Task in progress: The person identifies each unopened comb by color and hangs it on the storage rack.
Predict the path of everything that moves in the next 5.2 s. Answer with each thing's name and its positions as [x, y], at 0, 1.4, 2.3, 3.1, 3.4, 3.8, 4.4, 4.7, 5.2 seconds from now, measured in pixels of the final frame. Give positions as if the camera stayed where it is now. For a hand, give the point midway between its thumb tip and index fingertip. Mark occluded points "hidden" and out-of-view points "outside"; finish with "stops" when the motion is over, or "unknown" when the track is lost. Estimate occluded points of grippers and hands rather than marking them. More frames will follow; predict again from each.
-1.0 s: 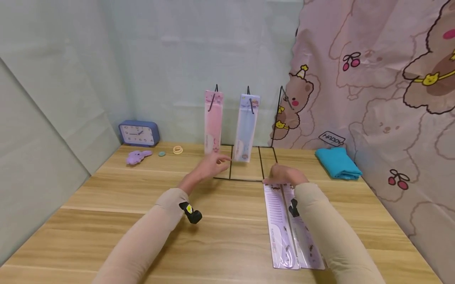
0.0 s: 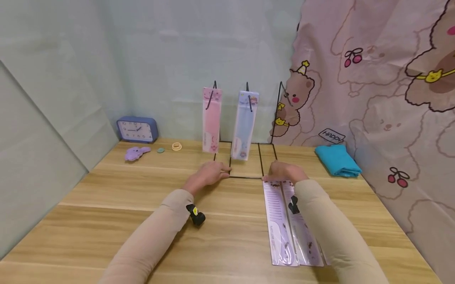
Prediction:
packaged purple comb: hidden [324, 222] [327, 191] [309, 153] [296, 152] [289, 141] [285, 130] [280, 127] [280, 127]
right hand: [261, 180] [311, 207] [316, 178] [306, 149] [292, 148] [284, 137] [276, 138] [283, 155] [292, 198]

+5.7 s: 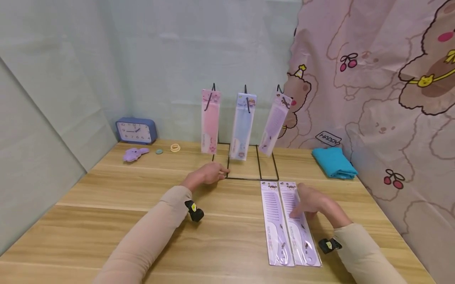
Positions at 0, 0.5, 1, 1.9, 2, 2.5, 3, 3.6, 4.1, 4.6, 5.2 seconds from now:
packaged purple comb: [298, 222] [304, 205] [311, 163] [288, 155] [289, 156] [279, 142] [278, 136] [278, 129] stops
right hand: [286, 203] [297, 188] [309, 153] [285, 149] [285, 148] [276, 138] [274, 133] [275, 137] [275, 165] [265, 195] [268, 195]

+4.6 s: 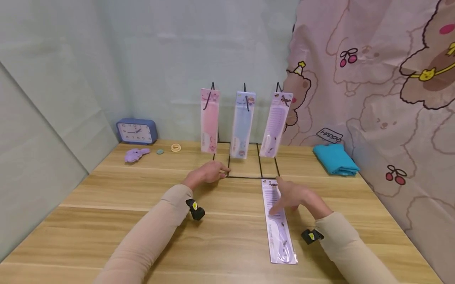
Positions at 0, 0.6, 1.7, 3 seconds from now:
packaged purple comb: [278, 220] [281, 219] [287, 152] [277, 133]
right hand: [266, 193] [269, 194] [286, 145] [276, 133]

